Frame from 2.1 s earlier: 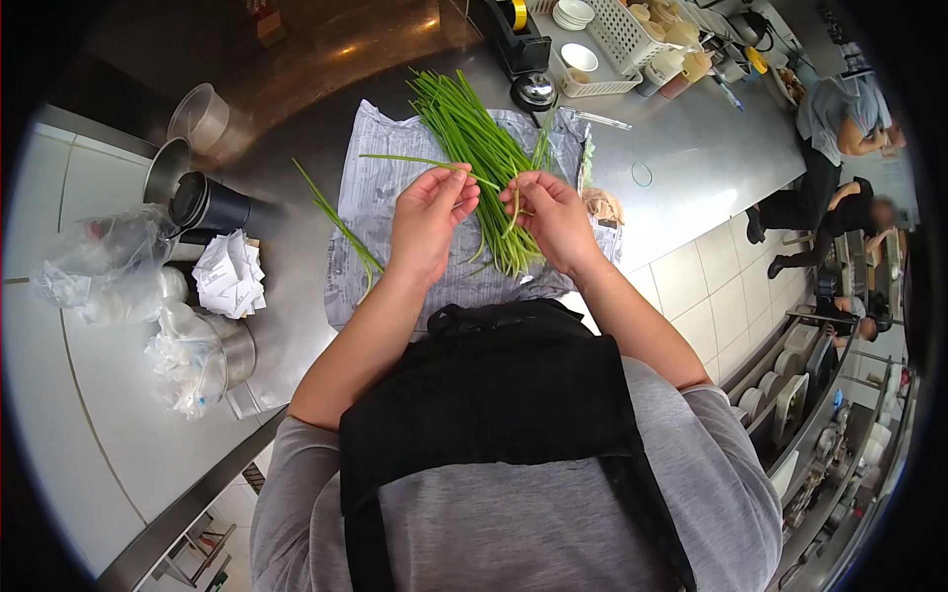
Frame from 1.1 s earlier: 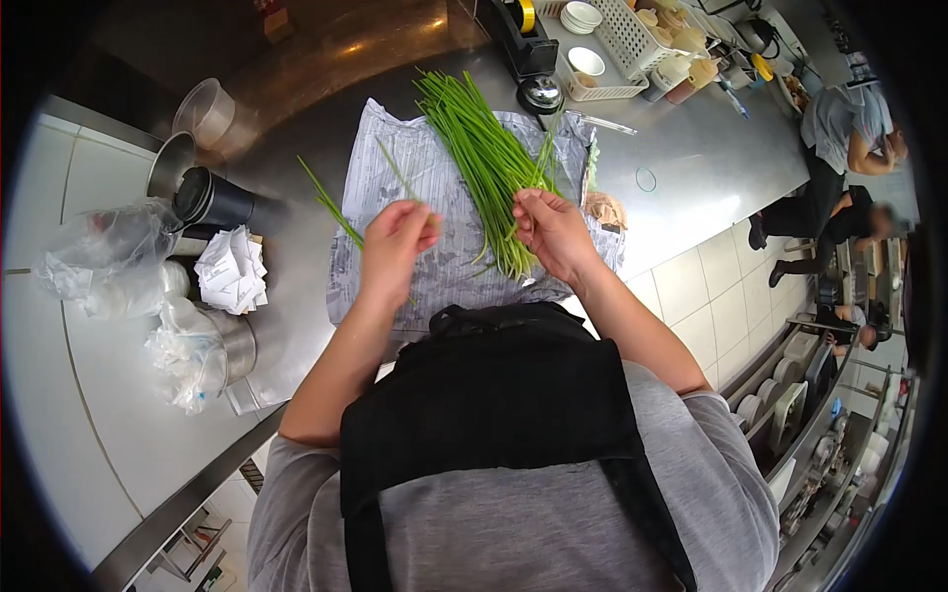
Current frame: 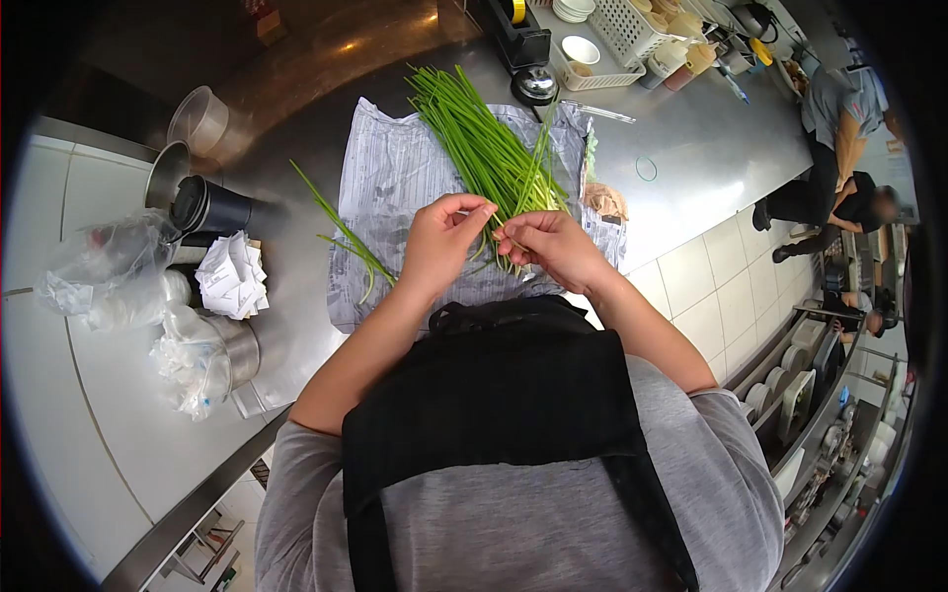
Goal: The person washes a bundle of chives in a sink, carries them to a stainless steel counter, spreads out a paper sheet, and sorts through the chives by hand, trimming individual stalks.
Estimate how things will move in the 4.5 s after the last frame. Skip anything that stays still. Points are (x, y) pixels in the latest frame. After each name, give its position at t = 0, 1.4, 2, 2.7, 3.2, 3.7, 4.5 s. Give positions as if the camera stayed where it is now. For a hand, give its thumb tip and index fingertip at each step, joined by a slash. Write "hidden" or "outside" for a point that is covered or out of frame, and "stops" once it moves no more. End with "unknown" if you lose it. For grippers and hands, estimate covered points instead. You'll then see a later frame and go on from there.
green chive stalk: (532, 172) (526, 183) (529, 176) (564, 169) (565, 176) (561, 177) (539, 194)
left hand: (489, 213)/(491, 209) (366, 221)/(361, 219) (486, 227)/(484, 217) (492, 219)/(491, 217) (466, 241)/(467, 239) (492, 220)/(495, 221) (495, 228)/(496, 230)
right hand: (510, 228)/(499, 236) (521, 269)/(515, 265) (520, 222)/(517, 226) (510, 208)/(509, 221) (533, 193)/(527, 207) (517, 211)/(511, 211) (511, 214)/(503, 215)

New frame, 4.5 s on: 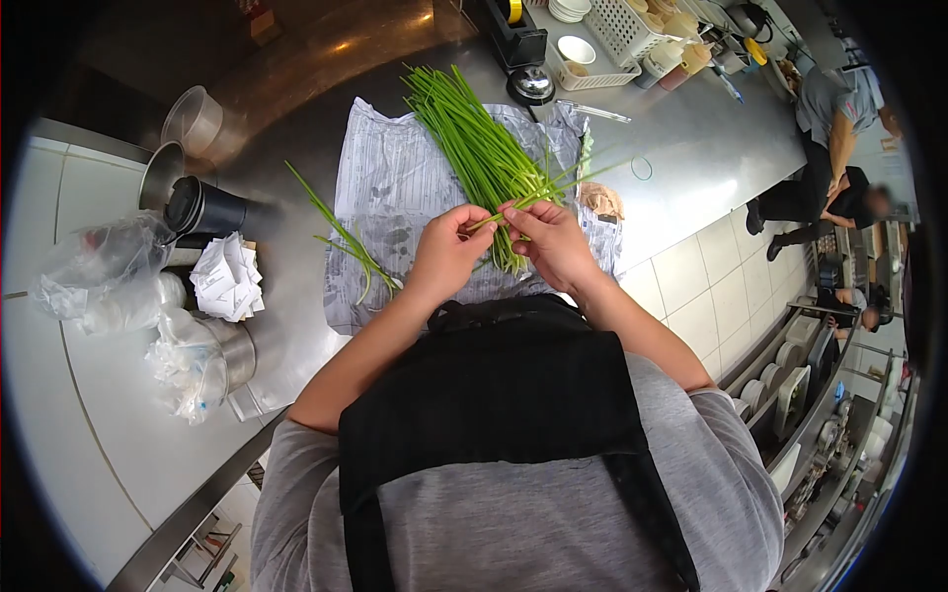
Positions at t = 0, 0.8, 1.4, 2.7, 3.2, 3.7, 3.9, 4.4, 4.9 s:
green chive stalk: (536, 194) (521, 159) (522, 160) (476, 170) (464, 229) (333, 222) hidden hidden hidden
left hand: (492, 228)/(493, 229) (488, 212)/(495, 200) (477, 200)/(482, 203) (448, 229)/(447, 249) (432, 267)/(432, 277) (324, 227)/(323, 212) (333, 234)/(312, 213) (492, 219)/(490, 208) (526, 213)/(520, 205)
right hand: (509, 214)/(501, 214) (501, 225)/(498, 231) (502, 233)/(500, 237) (546, 130)/(537, 121) (514, 187)/(509, 188) (532, 253)/(530, 249) (532, 231)/(533, 227) (518, 212)/(527, 202) (543, 203)/(545, 194)

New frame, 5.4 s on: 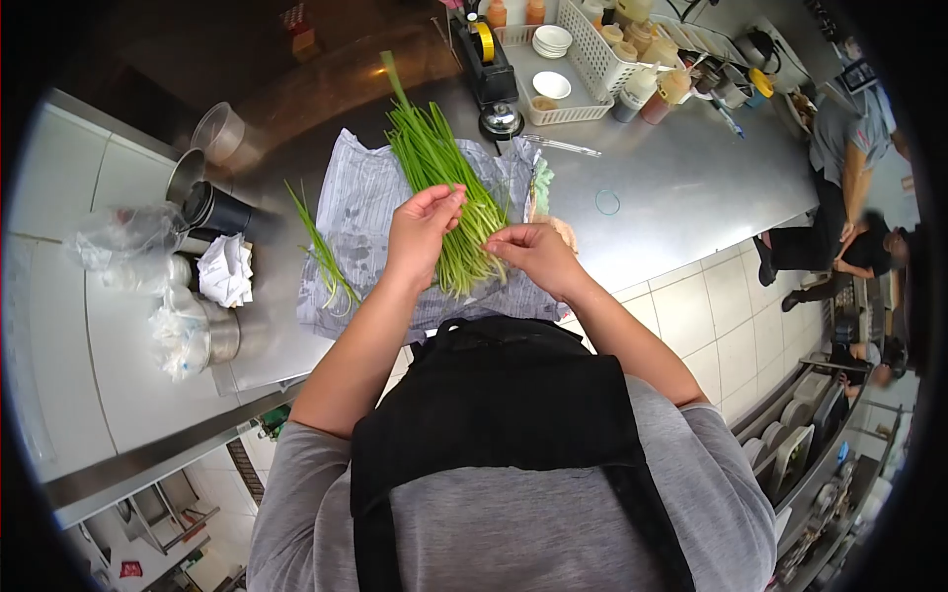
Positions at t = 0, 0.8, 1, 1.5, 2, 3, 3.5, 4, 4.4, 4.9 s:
green chive stalk: (430, 160) (380, 161) (379, 161) (312, 237) hidden hidden hidden hidden hidden hidden
green chive stalk: hidden hidden hidden hidden (447, 190) (413, 166) (422, 167) (438, 198) (434, 201) (418, 215)
left hand: (458, 197)/(461, 192) (407, 196)/(417, 190) (408, 206)/(419, 201) (333, 272)/(323, 252) (393, 254)/(397, 245) (412, 198)/(433, 194) (410, 200)/(430, 196) (421, 232)/(434, 231) (398, 246)/(409, 244) (382, 254)/(392, 250)
right hand: (490, 247)/(485, 247) (482, 226)/(480, 220) (478, 252)/(482, 232) (457, 238)/(466, 230) (457, 221)/(460, 224) (436, 253)/(435, 253) (434, 260)/(434, 259) (437, 206)/(423, 189) (492, 227)/(490, 213) (466, 185)/(451, 172)

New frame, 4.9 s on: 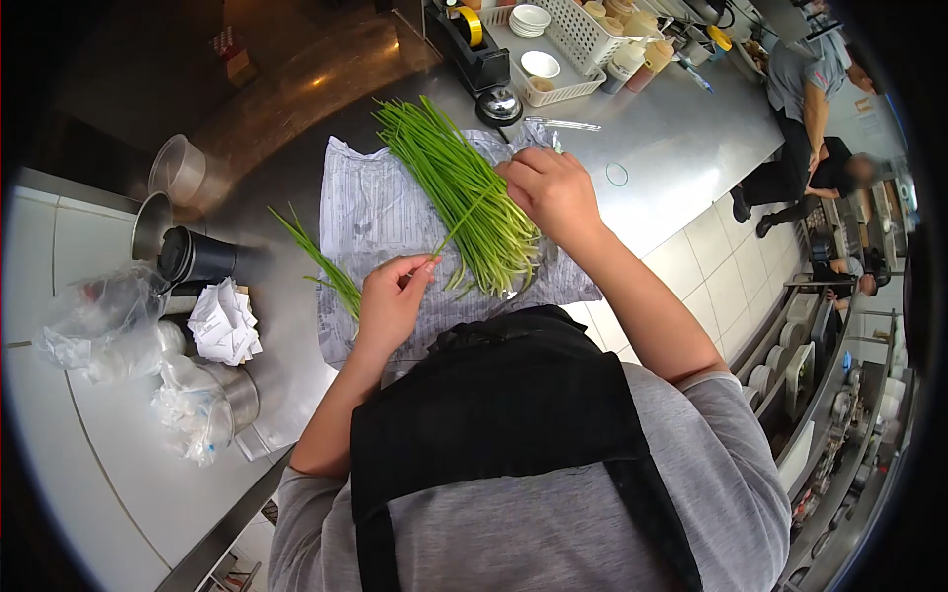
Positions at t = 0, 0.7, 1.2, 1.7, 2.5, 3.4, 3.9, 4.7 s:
green chive stalk: (465, 218) (349, 203) (316, 266) hidden hidden hidden hidden hidden
green chive stalk: hidden hidden hidden hidden (460, 188) (447, 204) (465, 205) (475, 210)
left hand: (427, 267)/(434, 261) (339, 207)/(352, 192) (327, 275)/(331, 265) (326, 266)/(262, 268) (486, 227)/(486, 224) (448, 219)/(450, 210) (468, 223)/(476, 217) (476, 234)/(487, 233)
right hand: (517, 178)/(502, 165) (474, 259)/(464, 243) (469, 240)/(479, 231) (483, 225)/(489, 225) (498, 217)/(499, 214) (558, 207)/(561, 202) (493, 243)/(496, 238) (555, 245)/(553, 236)

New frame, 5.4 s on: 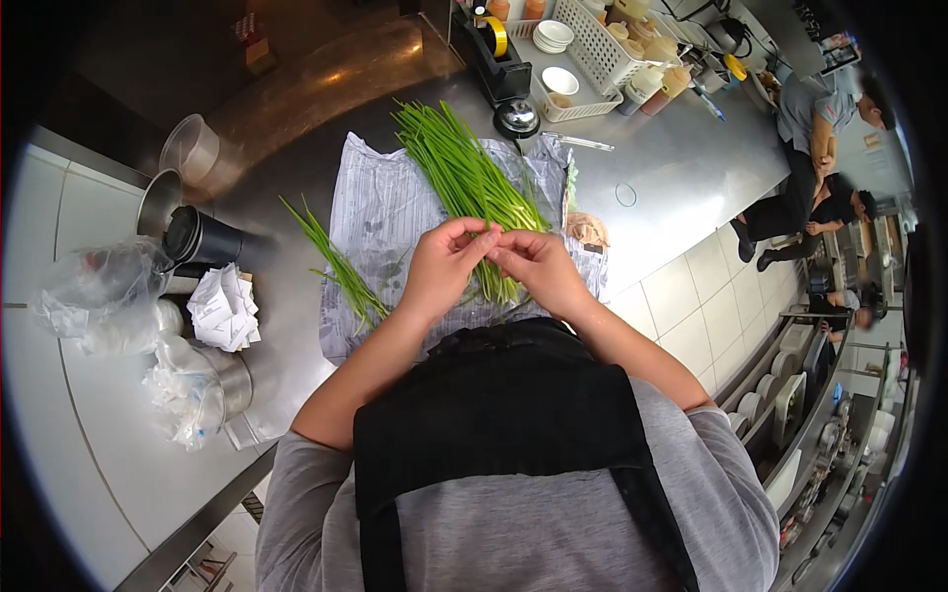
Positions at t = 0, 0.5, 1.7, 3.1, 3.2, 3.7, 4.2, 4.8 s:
green chive stalk: (483, 210) (337, 251) hidden hidden hidden hidden hidden hidden
green chive stalk: hidden hidden (506, 204) (486, 205) (483, 208) (513, 236) (396, 276) (346, 264)
left hand: (488, 233)/(492, 224) (354, 250)/(338, 239) (517, 224)/(524, 222) (487, 218)/(496, 210) (484, 223)/(495, 213) (483, 263)/(493, 265) (410, 285)/(421, 278) (360, 277)/(351, 257)
right hand: (495, 249)/(488, 245) (545, 250)/(554, 246) (537, 267)/(529, 256) (560, 249)/(553, 235) (565, 253)/(560, 233) (548, 230)/(542, 213) (553, 256)/(551, 245) (521, 218)/(525, 213)

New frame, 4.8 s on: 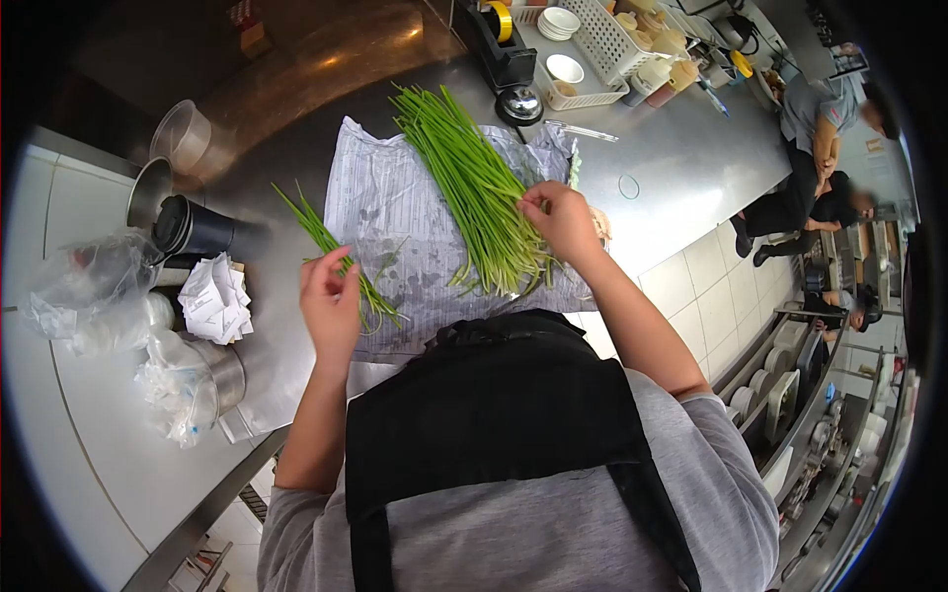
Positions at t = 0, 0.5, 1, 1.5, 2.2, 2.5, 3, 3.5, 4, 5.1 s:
green chive stalk: hidden (491, 202) (473, 218) (423, 213) (463, 219) (455, 220) (428, 206) (420, 205) (431, 178) (486, 186)
thin wilted chive leaf: hidden hidden (581, 174) (606, 176) (530, 164) (530, 164) (530, 164) (530, 164) (530, 164) hidden
left hand: (356, 268)/(347, 247) (505, 215)/(508, 213) (486, 223)/(491, 218) (433, 216)/(440, 209) (480, 230)/(485, 222) (491, 231)/(496, 225) (477, 223)/(482, 217) (465, 214)/(472, 210) (450, 215)/(464, 208) (476, 241)/(488, 236)
right hand: (523, 208)/(528, 203) (523, 237)/(521, 229) (563, 198)/(555, 201) (580, 211)/(575, 215) (512, 248)/(509, 242) (513, 248)/(505, 248) (532, 255)/(524, 257) (528, 237)/(515, 247) (559, 242)/(562, 234) (559, 111)/(558, 100)

